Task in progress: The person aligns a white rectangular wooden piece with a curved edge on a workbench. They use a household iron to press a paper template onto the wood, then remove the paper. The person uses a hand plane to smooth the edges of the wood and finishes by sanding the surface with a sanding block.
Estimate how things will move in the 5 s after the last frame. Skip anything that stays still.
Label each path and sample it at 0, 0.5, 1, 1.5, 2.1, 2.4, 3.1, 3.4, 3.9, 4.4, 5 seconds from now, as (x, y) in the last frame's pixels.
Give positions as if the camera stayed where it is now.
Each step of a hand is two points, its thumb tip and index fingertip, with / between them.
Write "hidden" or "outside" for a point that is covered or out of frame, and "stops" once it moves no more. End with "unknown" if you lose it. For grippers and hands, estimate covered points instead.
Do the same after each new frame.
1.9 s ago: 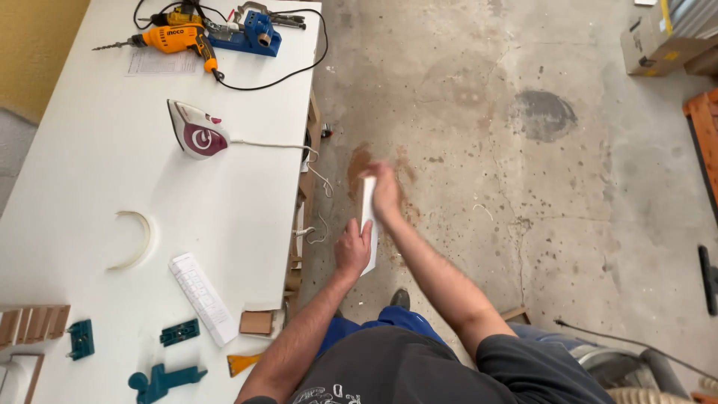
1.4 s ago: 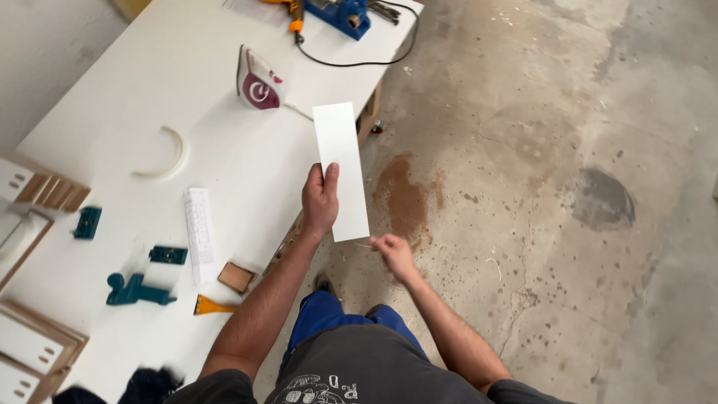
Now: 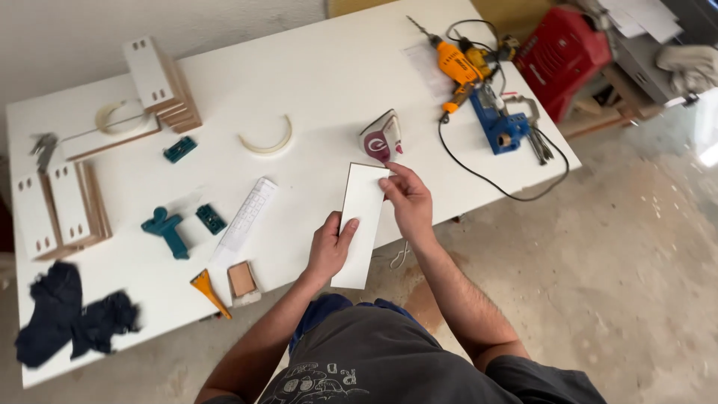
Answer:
plain white rectangular board: (361, 226) (332, 227) (276, 228) (217, 230) (195, 222) (204, 220) (220, 245) (166, 210) (180, 210) (187, 200) (274, 208)
left hand: (355, 218)/(350, 226) (325, 227)/(327, 232) (267, 226)/(278, 234) (206, 227)/(216, 234) (180, 218)/(195, 225) (198, 212)/(207, 220) (212, 229)/(225, 225) (147, 190)/(183, 200) (174, 198)/(193, 206) (186, 204)/(184, 202) (265, 211)/(269, 217)
right hand: (382, 182)/(390, 165) (353, 225)/(351, 227) (326, 264)/(326, 267) (268, 273)/(271, 269) (244, 269)/(245, 258) (245, 269)/(247, 261) (246, 173)/(245, 173) (221, 249)/(227, 232) (213, 237)/(214, 233) (261, 206)/(255, 215) (269, 201)/(273, 202)

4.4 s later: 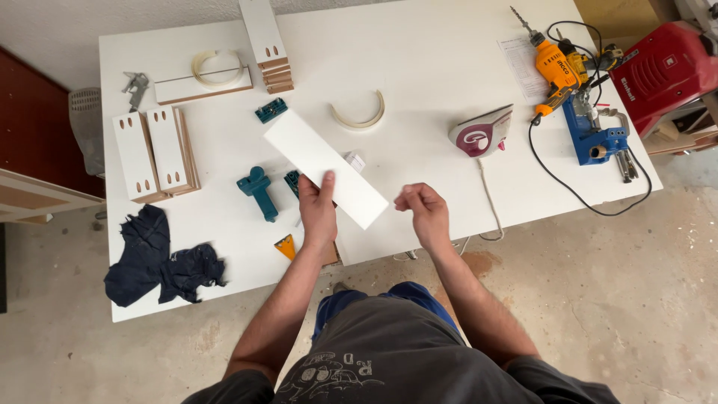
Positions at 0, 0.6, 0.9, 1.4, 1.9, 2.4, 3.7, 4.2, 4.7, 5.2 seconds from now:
plain white rectangular board: (326, 169) (402, 190) (419, 193) (386, 147) (342, 81) (319, 48) stops
white board with pocket holes: (135, 155) (135, 155) (135, 155) (135, 155) (135, 155) (135, 155) (135, 155) (136, 149) (230, 144) (427, 144)
left hand: (328, 173)/(320, 170) (394, 191)/(388, 197) (418, 196)/(410, 204) (408, 129)/(360, 141) (362, 93)/(327, 83) (332, 51)/(309, 49) (208, 198)/(197, 201) (164, 165)/(131, 176) (223, 174)/(250, 165) (403, 175)/(439, 167)
right hand: (406, 187)/(399, 195) (406, 183)/(397, 183) (494, 96)/(455, 93) (420, 212)/(413, 214) (401, 158)/(408, 163) (396, 140)/(403, 146) (400, 156)/(410, 160) (403, 182)/(407, 194) (383, 184)/(381, 188) (446, 135)/(440, 124)

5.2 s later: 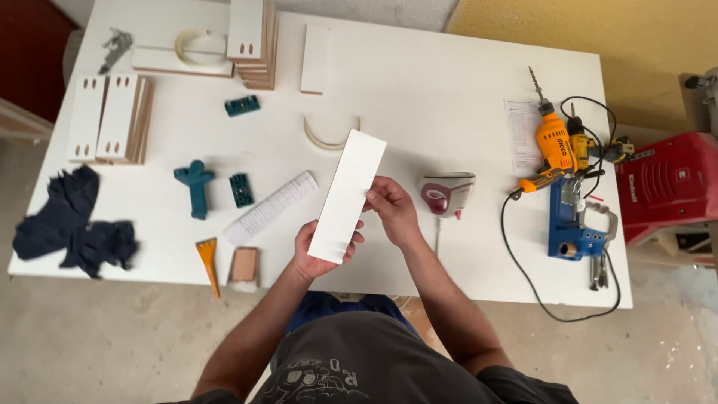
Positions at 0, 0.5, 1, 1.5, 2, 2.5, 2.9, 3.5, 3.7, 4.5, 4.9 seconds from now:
white board with pocket holes: (348, 196) (376, 193) (366, 189) (361, 183) (354, 211) (349, 216) (348, 211) (354, 208) (356, 209) (355, 213) (352, 220)
white edge banding strip: hidden hidden hidden hidden hidden hidden hidden (337, 143) (339, 136) (360, 222) (352, 217)
left hand: (313, 221)/(360, 222) (341, 213)/(386, 214) (334, 213)/(365, 213) (350, 220)/(333, 194) (316, 225)/(310, 214) (315, 232)/(309, 223) (320, 166)/(319, 168) (332, 142)/(331, 141) (330, 135)/(331, 136) (324, 238)/(324, 236) (313, 229)/(311, 227)
right hand: (368, 194)/(368, 180) (395, 188)/(393, 178) (396, 175)/(402, 154) (358, 199)/(358, 180) (358, 214)/(354, 207) (354, 219)/(349, 212) (364, 197)/(366, 199) (379, 205)/(382, 213) (381, 198)/(382, 204) (397, 208)/(396, 203) (389, 207)/(388, 205)

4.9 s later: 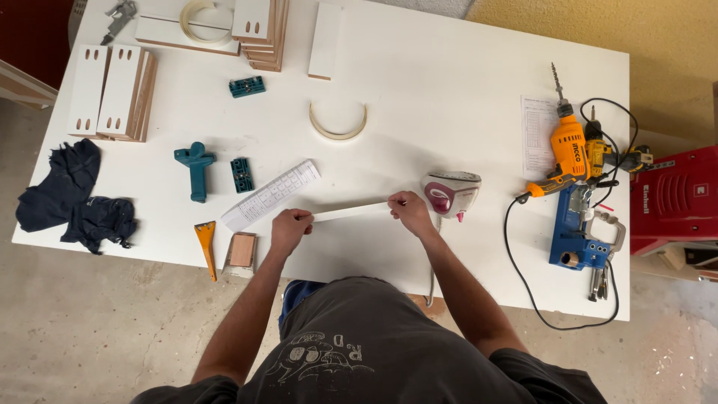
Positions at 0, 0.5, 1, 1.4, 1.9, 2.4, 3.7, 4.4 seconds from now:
folded printed paper sheet: (270, 195) (270, 195) (270, 195) (268, 196) (276, 192) (329, 219) (336, 218) (353, 217)
left hand: (311, 220)/(309, 217) (299, 217)/(297, 213) (298, 217)/(297, 213) (293, 193)/(290, 189) (293, 184)/(299, 174) (333, 221)/(338, 218) (299, 224)/(305, 222) (351, 217)/(349, 219)
right hand: (390, 203)/(389, 201) (383, 211)/(382, 208) (384, 210)/(383, 207) (383, 209)/(383, 205) (384, 210)/(384, 207) (384, 212)/(385, 208) (384, 217)/(382, 216) (389, 220)/(386, 217)

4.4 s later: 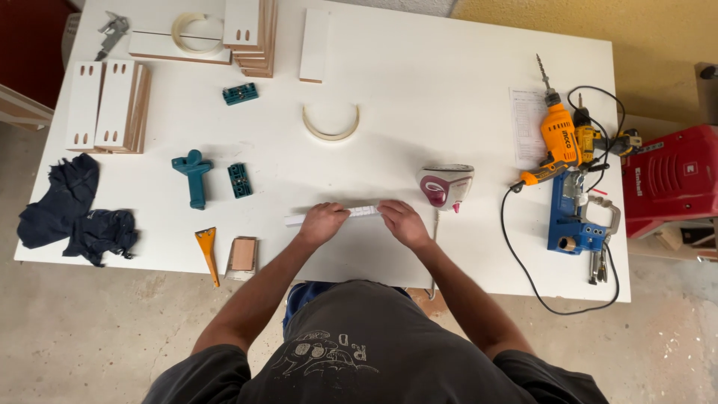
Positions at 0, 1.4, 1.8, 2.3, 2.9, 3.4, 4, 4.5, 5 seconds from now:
folded printed paper sheet: (347, 213) (344, 215) (335, 219) (321, 219) (296, 225) (368, 209) (308, 223) (331, 216) (335, 216)
white and purple clothes iron: (445, 186) (388, 218) (369, 217) (340, 219) (305, 222) (290, 224) (327, 219) (371, 213) (388, 212)
left hand: (346, 215)/(344, 216) (344, 215)/(345, 217) (316, 211)/(310, 205) (291, 219)/(285, 215) (281, 233)/(287, 220) (279, 229)/(287, 221) (289, 218)/(287, 222) stops
right hand: (383, 214)/(380, 211) (378, 210)/(400, 207) (360, 212)/(381, 206) (330, 215)/(353, 207) (294, 220)/(318, 210) (277, 223)/(302, 210) (316, 217)/(341, 207) (362, 211)/(385, 202) (379, 209)/(400, 203)

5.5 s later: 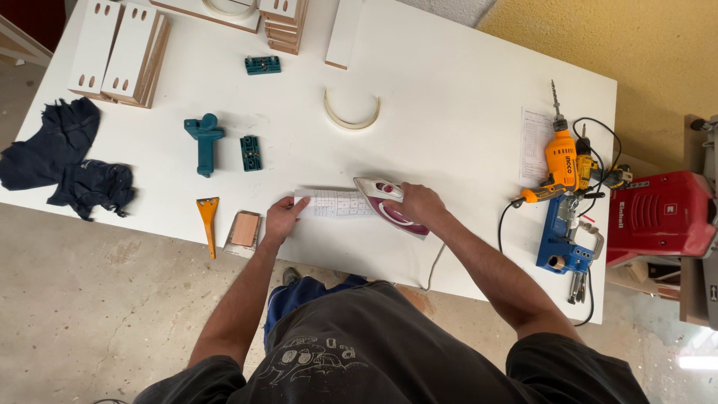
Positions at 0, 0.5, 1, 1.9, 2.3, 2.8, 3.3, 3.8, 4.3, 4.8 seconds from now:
folded printed paper sheet: (348, 203) (330, 204) (308, 208) (380, 203) (381, 203) (304, 210) (332, 204) (347, 204) (348, 197) (343, 148)
white and purple clothes iron: (393, 205) (361, 205) (331, 205) (304, 205) (303, 204) (324, 205) (368, 206) (412, 209) (479, 168) (470, 185)
left hand: (310, 198)/(303, 203) (291, 194)/(297, 205) (279, 196)/(296, 205) (295, 204)/(300, 212) (294, 204)/(299, 211) (285, 198)/(293, 207) (310, 200)/(301, 204) (309, 201)/(299, 205) (297, 197)/(292, 199) (285, 163)/(276, 158)
right hand: (384, 202)/(404, 197) (351, 203)/(373, 196) (321, 204)/(343, 195) (292, 202)/(314, 193) (291, 204)/(312, 193) (312, 203)/(333, 193) (359, 203)/(379, 194) (405, 206)/(423, 200) (475, 184)/(494, 189) (456, 200)/(472, 204)

